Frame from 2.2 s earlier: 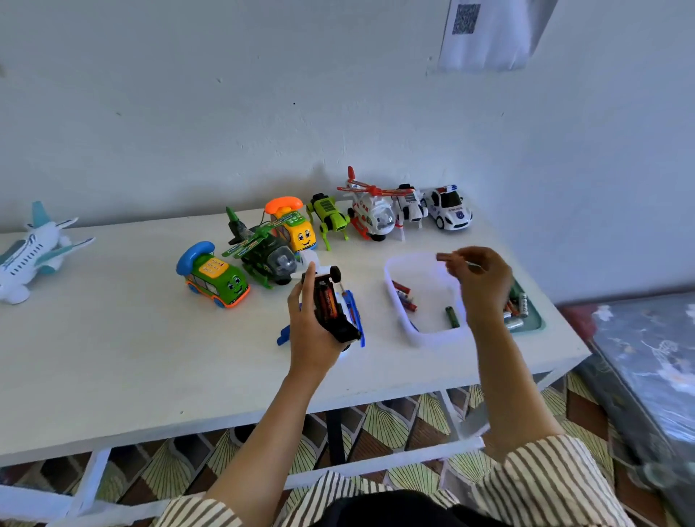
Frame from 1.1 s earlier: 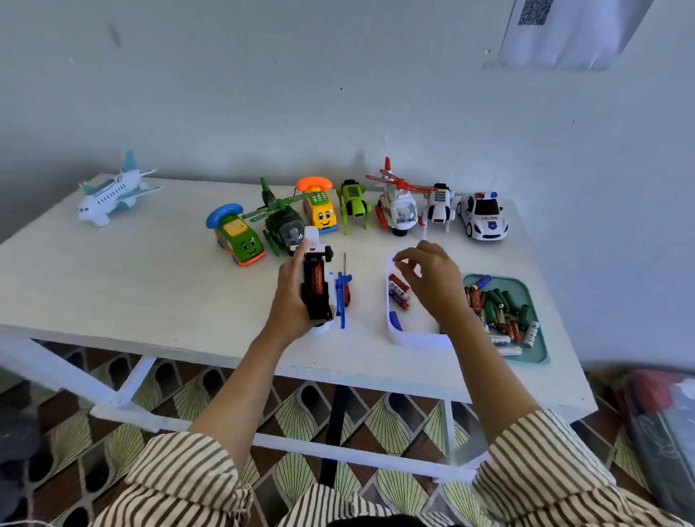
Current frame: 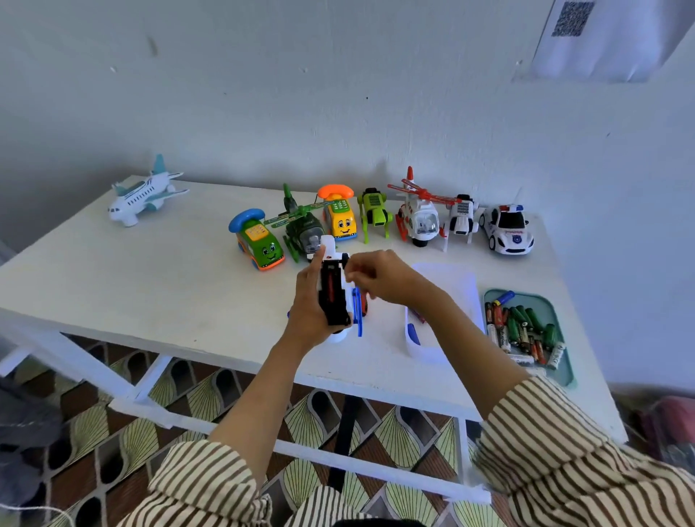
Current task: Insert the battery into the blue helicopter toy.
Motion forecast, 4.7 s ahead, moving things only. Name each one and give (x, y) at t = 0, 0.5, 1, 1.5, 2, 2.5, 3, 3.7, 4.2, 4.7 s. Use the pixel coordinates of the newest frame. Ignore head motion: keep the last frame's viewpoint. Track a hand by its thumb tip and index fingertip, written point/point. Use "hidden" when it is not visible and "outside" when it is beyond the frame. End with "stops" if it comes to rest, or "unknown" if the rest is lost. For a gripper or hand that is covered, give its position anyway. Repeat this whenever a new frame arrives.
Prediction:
blue and white toy helicopter: (335, 293) (335, 292) (334, 293) (301, 286) (290, 290) stops
red-handled screwdriver: (365, 303) (365, 303) (365, 303) (365, 303) (347, 288) (298, 248) (279, 253) (297, 230) (351, 292) (357, 294)
red and black battery: (331, 287) (331, 286) (330, 288) (297, 280) (285, 284) stops
left hand: (349, 318)/(321, 255) (354, 316)/(325, 251) (353, 316)/(321, 251) (323, 307)/(285, 246) (308, 309)/(275, 248) stops
right hand: (355, 273)/(347, 277) (510, 311)/(511, 307) (499, 305)/(502, 304) (394, 286)/(379, 281) (367, 301)/(344, 288) (310, 241)/(313, 234) (285, 257)/(285, 245) (305, 222)/(305, 221) (354, 302)/(342, 297) (343, 288)/(332, 278)

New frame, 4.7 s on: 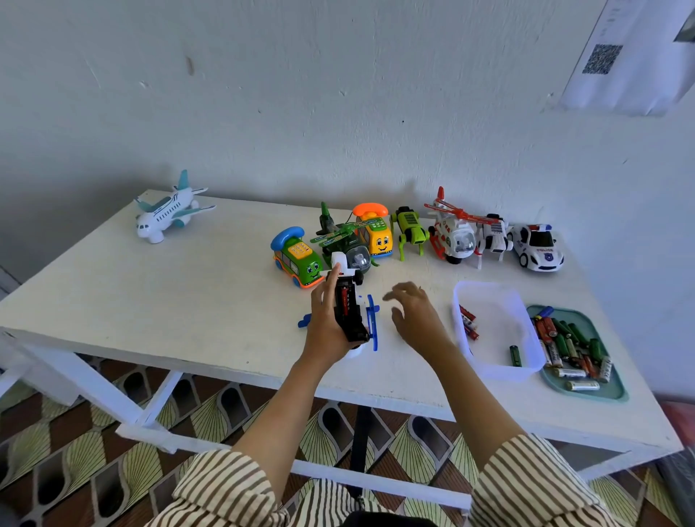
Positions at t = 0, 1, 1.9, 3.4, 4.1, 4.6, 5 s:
blue and white toy helicopter: (349, 308) (372, 308) (399, 310) stops
red and black battery: (345, 300) (442, 280) (559, 323) hidden hidden hidden hidden
white battery: hidden hidden hidden (466, 308) (397, 299) (389, 310) (390, 311)
left hand: (366, 332)/(339, 270) (388, 333)/(357, 274) (414, 330)/(387, 269) (413, 331)/(387, 272) (415, 328)/(385, 272) (411, 326)/(382, 273) (416, 331)/(385, 273)
right hand: (399, 307)/(386, 297) (451, 272)/(459, 268) (564, 323)/(554, 323) (463, 309)/(461, 305) (402, 301)/(399, 297) (387, 295)/(389, 278) (390, 294)/(392, 282)

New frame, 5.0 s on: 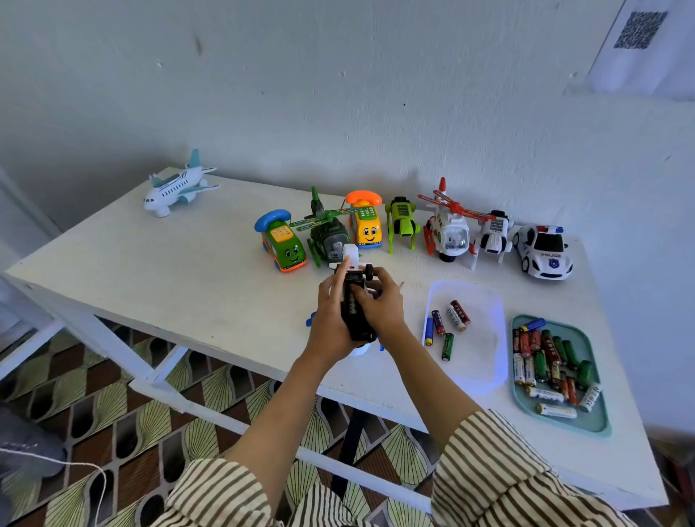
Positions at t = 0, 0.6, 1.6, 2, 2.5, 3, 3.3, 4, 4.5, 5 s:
green battery: (447, 347) (447, 347) (368, 287) (360, 299) stops
white battery: (455, 318) (455, 318) (455, 318) (455, 318) (455, 318) (455, 318) (437, 309) (388, 284) (352, 290) (347, 297)
right hand: (354, 285)/(359, 273) (450, 303)/(452, 311) (370, 281)/(369, 285) (346, 306)/(348, 302) (354, 308)/(379, 270) (394, 280)/(397, 264) (466, 325)/(460, 314) (395, 275)/(399, 273) (359, 295)/(354, 287) (381, 318)/(361, 269)

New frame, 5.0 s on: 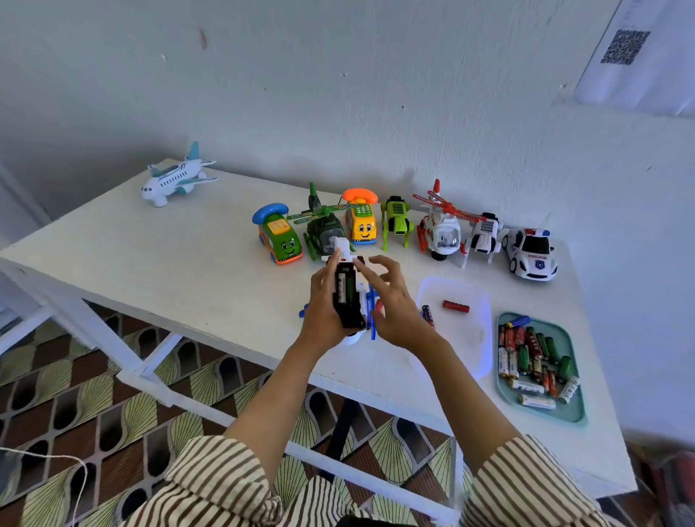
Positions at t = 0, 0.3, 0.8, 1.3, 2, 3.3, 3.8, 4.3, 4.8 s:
blue and white toy helicopter: (349, 296) (346, 293) (327, 283) (324, 285) (326, 289) (330, 289) stops
red-handled screwdriver: (379, 308) (379, 308) (379, 308) (372, 312) (392, 269) (365, 249) (362, 263) (364, 254) (361, 252)
left hand: (367, 321)/(335, 257) (364, 319)/(334, 254) (343, 311)/(321, 242) (321, 276)/(309, 241) (329, 280)/(315, 245) (330, 279)/(320, 245) (334, 279)/(323, 244) stops
right hand: (373, 310)/(356, 260) (346, 305)/(363, 254) (323, 270)/(343, 243) (362, 280)/(353, 265) (378, 266)/(382, 259) (351, 239)/(361, 233) (358, 259)/(360, 235) (364, 247)/(369, 221) (366, 238)/(362, 213)

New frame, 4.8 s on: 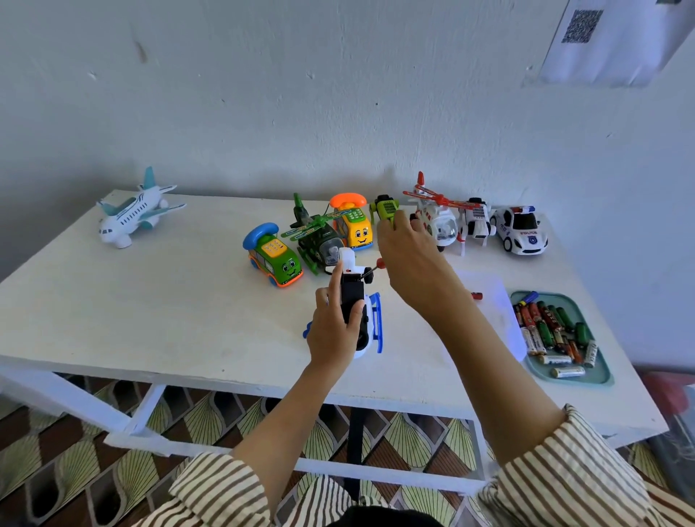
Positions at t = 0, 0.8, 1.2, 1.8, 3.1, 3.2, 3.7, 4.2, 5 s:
right hand: (393, 251)/(384, 226) (390, 247)/(389, 241) (398, 256)/(384, 242) (391, 261)/(386, 247) (397, 249)/(386, 238) (397, 248)/(391, 239) (402, 252)/(384, 241) stops

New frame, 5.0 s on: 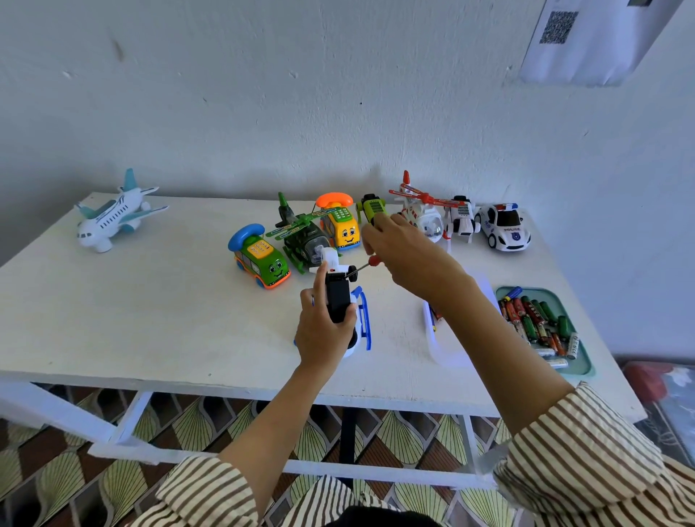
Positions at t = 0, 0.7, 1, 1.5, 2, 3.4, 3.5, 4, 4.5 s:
red-handled screwdriver: (375, 261) (370, 259) (371, 257) (375, 255) (373, 260) (374, 259) (374, 261) (374, 257) (408, 237)
right hand: (381, 257)/(367, 237) (390, 265)/(366, 239) (374, 238)/(372, 236) (375, 245)/(378, 237) (384, 250)/(373, 245) (380, 247)/(377, 239) (376, 241)/(380, 239) (368, 251)/(373, 236) (406, 240)/(404, 236)

